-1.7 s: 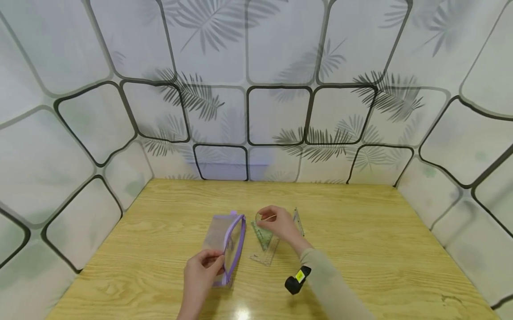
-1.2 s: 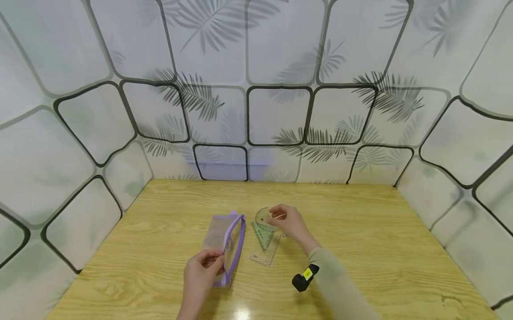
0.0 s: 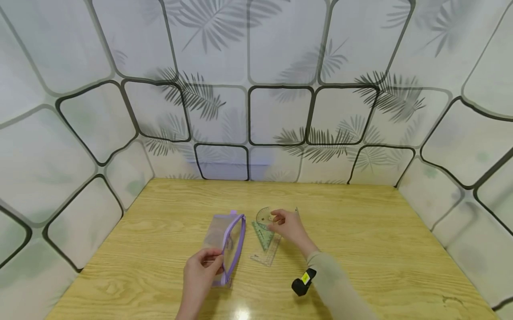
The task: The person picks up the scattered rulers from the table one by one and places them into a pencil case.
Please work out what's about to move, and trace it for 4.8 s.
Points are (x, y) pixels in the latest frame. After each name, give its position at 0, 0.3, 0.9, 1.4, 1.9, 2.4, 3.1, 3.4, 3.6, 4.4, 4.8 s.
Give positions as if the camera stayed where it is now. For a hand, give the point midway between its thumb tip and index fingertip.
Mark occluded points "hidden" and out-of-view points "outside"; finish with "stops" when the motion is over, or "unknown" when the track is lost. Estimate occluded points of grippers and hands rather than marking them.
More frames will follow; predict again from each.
right hand: (269, 219) (266, 222) (263, 227) (262, 231) (262, 231) (264, 232) (271, 232) stops

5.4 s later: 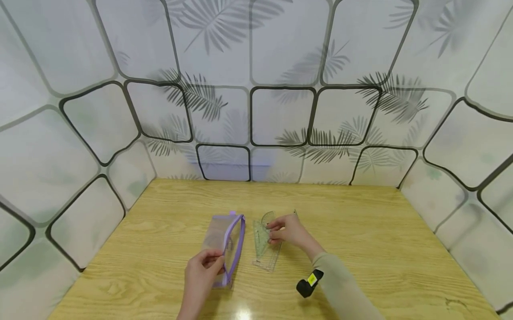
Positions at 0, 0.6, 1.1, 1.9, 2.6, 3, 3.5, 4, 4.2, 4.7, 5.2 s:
green triangle ruler: (262, 238) (256, 240) (248, 240) (238, 241) (233, 239) stops
right hand: (269, 231) (261, 232) (253, 231) (245, 230) (239, 230) (237, 230) (236, 230) (238, 231) (238, 230) (242, 228) (250, 226)

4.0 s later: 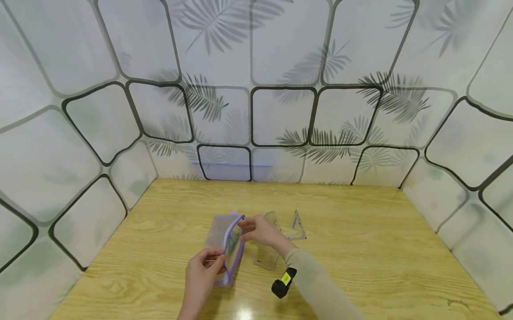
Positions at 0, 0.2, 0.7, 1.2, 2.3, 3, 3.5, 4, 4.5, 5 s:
right hand: (239, 231) (239, 230) (243, 228) (251, 226) (271, 220) (286, 219) (291, 220) (293, 224) (294, 226) (296, 231)

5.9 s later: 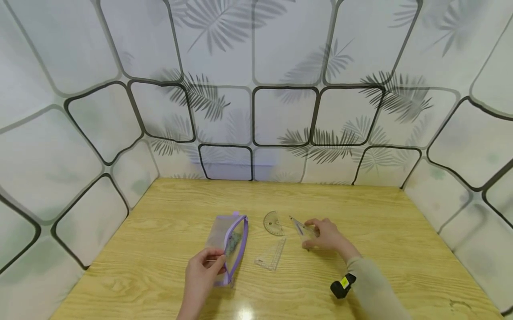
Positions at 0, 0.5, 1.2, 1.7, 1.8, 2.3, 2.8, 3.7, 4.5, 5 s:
clear purple-tinted triangle ruler: (303, 231) (305, 231) (305, 232) (305, 233) (305, 233) (306, 235) (306, 234) (302, 234) (288, 230) (283, 230)
right hand: (303, 235) (306, 235) (306, 236) (306, 235) (307, 235) (310, 236) (310, 234) (309, 234) (297, 227) (291, 227)

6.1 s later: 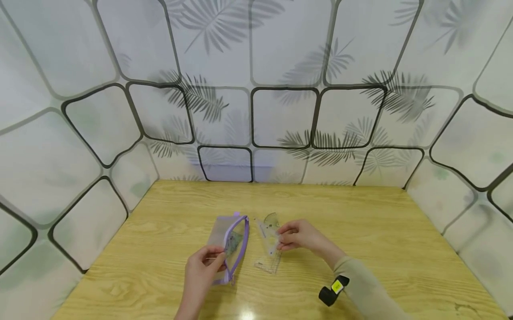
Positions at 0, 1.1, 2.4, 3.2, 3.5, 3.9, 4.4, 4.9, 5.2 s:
clear purple-tinted triangle ruler: (269, 238) (259, 239) (242, 241) (236, 243) stops
right hand: (278, 234) (266, 236) (250, 237) (243, 240) (240, 240) (237, 244) (240, 242) (243, 240) (247, 238)

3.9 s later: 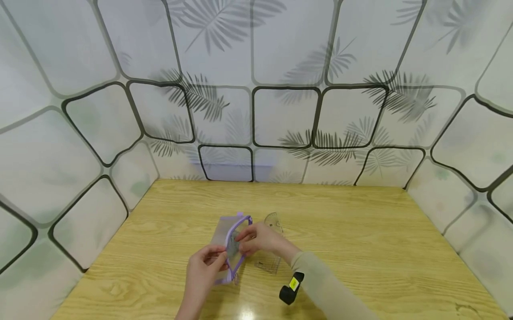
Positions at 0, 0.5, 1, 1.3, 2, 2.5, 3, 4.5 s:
right hand: (238, 243) (241, 242) (244, 239) (248, 237) (255, 238) (259, 244) (262, 252) (268, 260)

